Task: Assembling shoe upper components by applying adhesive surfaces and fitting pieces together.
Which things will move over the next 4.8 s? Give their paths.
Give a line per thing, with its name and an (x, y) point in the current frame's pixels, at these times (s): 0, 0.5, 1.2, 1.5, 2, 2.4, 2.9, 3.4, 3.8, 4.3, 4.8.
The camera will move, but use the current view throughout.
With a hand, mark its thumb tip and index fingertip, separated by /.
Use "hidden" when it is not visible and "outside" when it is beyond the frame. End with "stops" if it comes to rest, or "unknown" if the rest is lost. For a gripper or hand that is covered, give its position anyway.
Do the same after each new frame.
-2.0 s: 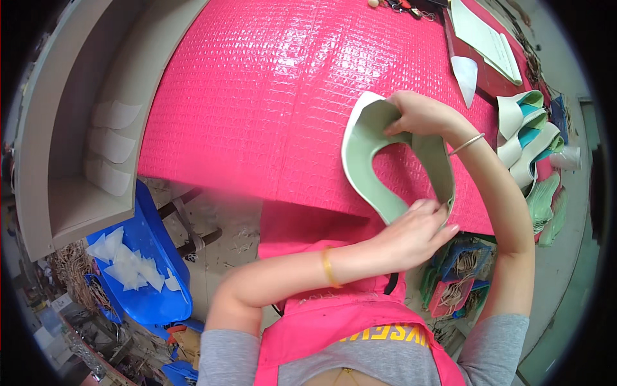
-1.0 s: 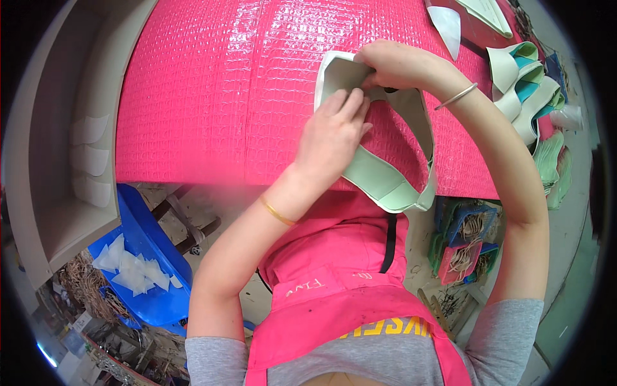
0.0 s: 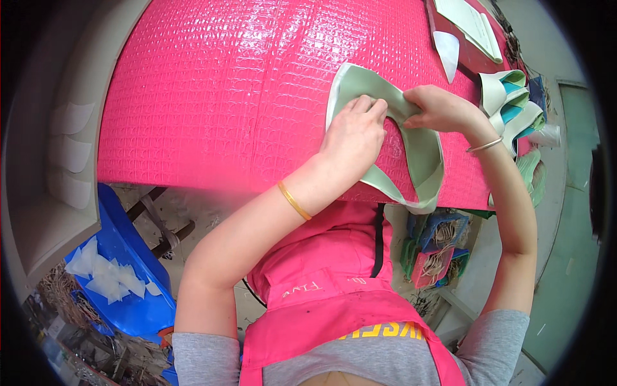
mint green shoe upper: (395, 135) (401, 144) (388, 155) (377, 151) (384, 146) (387, 143) (385, 144) (378, 152) (374, 154) (368, 151) (368, 137)
left hand: (381, 132)/(380, 113) (417, 119)/(416, 108) (384, 125)/(385, 112) (359, 163)/(366, 132) (371, 146)/(375, 125) (374, 149)/(384, 123) (387, 157)/(400, 132) (379, 152)/(397, 133) (378, 146)/(396, 127) (348, 143)/(359, 111) (431, 209)/(415, 208)
right hand: (409, 124)/(411, 108) (423, 143)/(416, 125) (392, 140)/(394, 125) (384, 117)/(390, 109) (384, 109)/(395, 105) (395, 123)/(402, 108) (411, 124)/(417, 103) (414, 181)/(401, 146) (417, 195)/(392, 167) (389, 175)/(382, 135) (375, 102)/(350, 71)

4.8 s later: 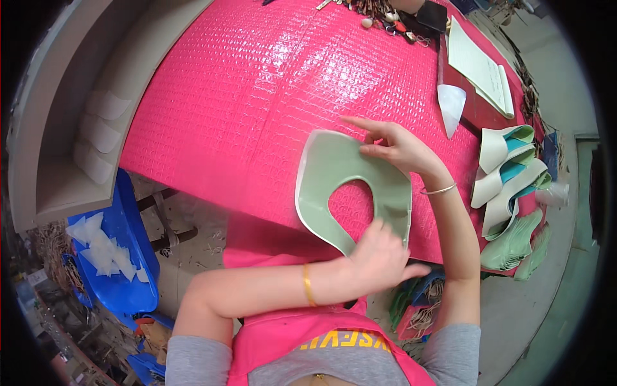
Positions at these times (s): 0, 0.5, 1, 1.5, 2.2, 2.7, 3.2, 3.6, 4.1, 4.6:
mint green shoe upper: (352, 183) (333, 155) (328, 159) (327, 158) (330, 158) (329, 162) (329, 165) (327, 165) (329, 162) (328, 159)
left hand: (402, 258)/(387, 256) (285, 199)/(299, 178) (317, 205)/(321, 189) (324, 194)/(324, 183) (332, 199)/(330, 149) (309, 200)/(323, 176) (308, 215)/(323, 196) (279, 217)/(292, 203) (274, 212)/(285, 200) (260, 190)/(277, 173)
right hand: (365, 151)/(347, 120) (333, 206)/(324, 170) (337, 211)/(334, 189) (345, 189)/(340, 180) (365, 172)/(361, 162) (359, 198)/(342, 181) (382, 210)/(368, 199) (342, 245)/(331, 199) (331, 254)/(325, 211) (305, 235)/(298, 194)

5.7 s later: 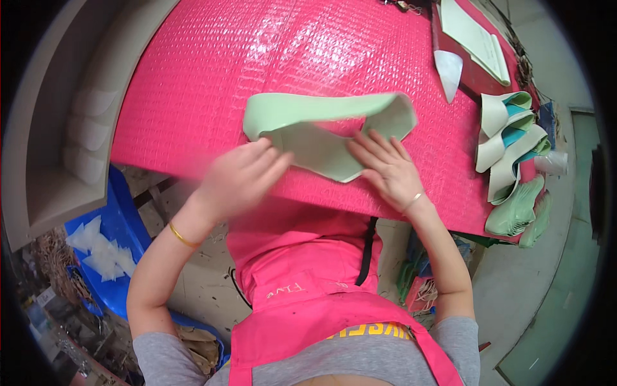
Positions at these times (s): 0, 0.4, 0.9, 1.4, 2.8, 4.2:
mint green shoe upper: (330, 133) (336, 126) (316, 84) (306, 104) (380, 134) (507, 207)
stack of mint green shoe uppers: (513, 210) (513, 210) (513, 210) (513, 210) (513, 210) (524, 218)
left hand: (266, 171)/(282, 156) (329, 163)/(340, 148) (292, 94)/(299, 82) (286, 53)/(296, 59) (344, 189)/(336, 191) (368, 255)/(377, 241)
right hand: (359, 175)/(349, 141) (395, 122)/(382, 101) (340, 126)/(341, 114) (298, 139)/(315, 150) (398, 74)/(390, 78) (504, 187)/(525, 186)

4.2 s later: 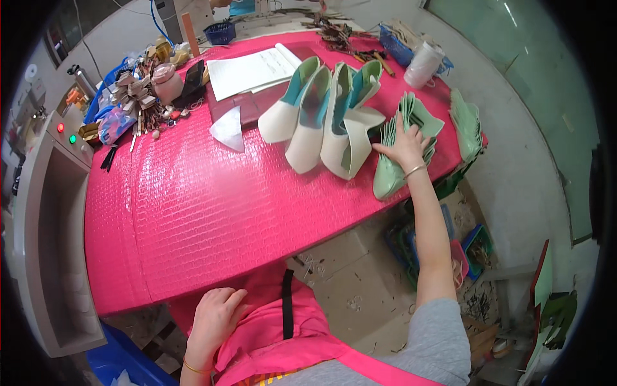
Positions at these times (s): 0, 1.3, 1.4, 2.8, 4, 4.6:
mint green shoe upper: (400, 154) (448, 134) (442, 129) hidden (420, 126) (420, 126)
white curved stiffener sheet: hidden hidden hidden (152, 380) (151, 227) hidden
white curved stiffener sheet: hidden hidden hidden (125, 359) (150, 258) (104, 308)
white curved stiffener sheet: hidden hidden hidden outside (96, 314) (117, 359)
stack of mint green shoe uppers: (407, 147) (454, 130) (448, 126) hidden (416, 129) (416, 129)
left hand: (246, 309)/(244, 295) (225, 311)/(216, 302) (225, 312)/(216, 304) outside (103, 306)/(106, 295) (134, 352)/(134, 344)
right hand: (375, 145)/(401, 117) (434, 127)/(423, 106) (434, 128)/(423, 109) (139, 359)/(115, 359) (149, 164)/(149, 163) (55, 250)/(53, 247)

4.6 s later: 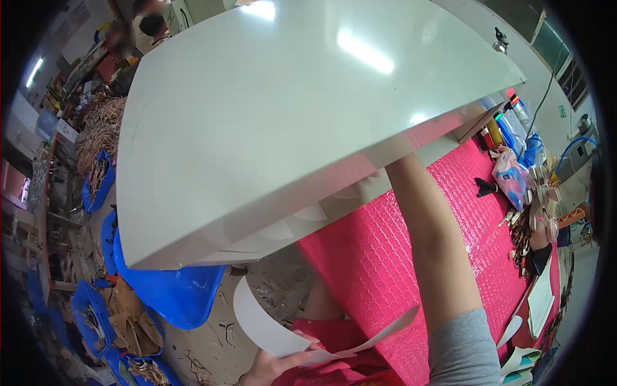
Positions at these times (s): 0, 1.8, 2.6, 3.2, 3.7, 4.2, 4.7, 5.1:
cream shoe upper with teal lining: (521, 360) (521, 360) (521, 360) (521, 360) (521, 360) (522, 358) (532, 314) (524, 288)
second cream shoe upper with teal lining: (506, 383) (506, 383) (506, 383) (506, 383) (499, 378) (499, 375) (498, 352) (501, 385)
white curved stiffener sheet: (381, 335) (402, 145) stops
white curved stiffener sheet: (270, 330) (348, 285) (414, 132) (411, 118) stops
left hand: (307, 356)/(311, 341) (370, 313)/(378, 297) (369, 300)/(381, 293) (365, 284)/(376, 279) (483, 379)/(498, 366) (506, 367)/(512, 361) (533, 301)/(541, 303) (514, 291)/(513, 293)
right hand: (356, 100)/(355, 93) (407, 177)/(395, 165) (410, 127)/(409, 119) (513, 326)/(530, 315) (492, 367)/(514, 364) outside/(497, 377) (480, 382)/(490, 375) outside/(522, 384)

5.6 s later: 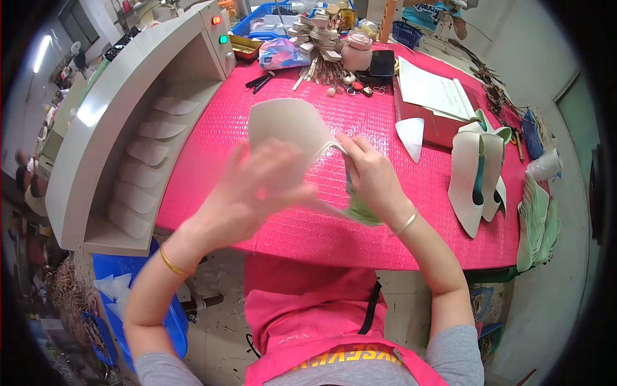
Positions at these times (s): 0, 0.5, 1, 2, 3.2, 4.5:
cream shoe upper with teal lining: (304, 154) (330, 231) (353, 258) (346, 246) (312, 258) (319, 255)
white triangular toe piece: (411, 136) (411, 136) (410, 134) (455, 201) (305, 228) (307, 225)
left hand: (268, 195)/(280, 173) (324, 210)/(333, 192) (358, 267)/(369, 253) (334, 230)/(335, 226) (286, 231)/(281, 238) (257, 248)/(258, 236)
right hand: (351, 159)/(343, 140) (411, 171)/(411, 163) (417, 130)/(418, 123) (463, 195)/(455, 191) (320, 219)/(315, 209) (335, 236)/(318, 223)

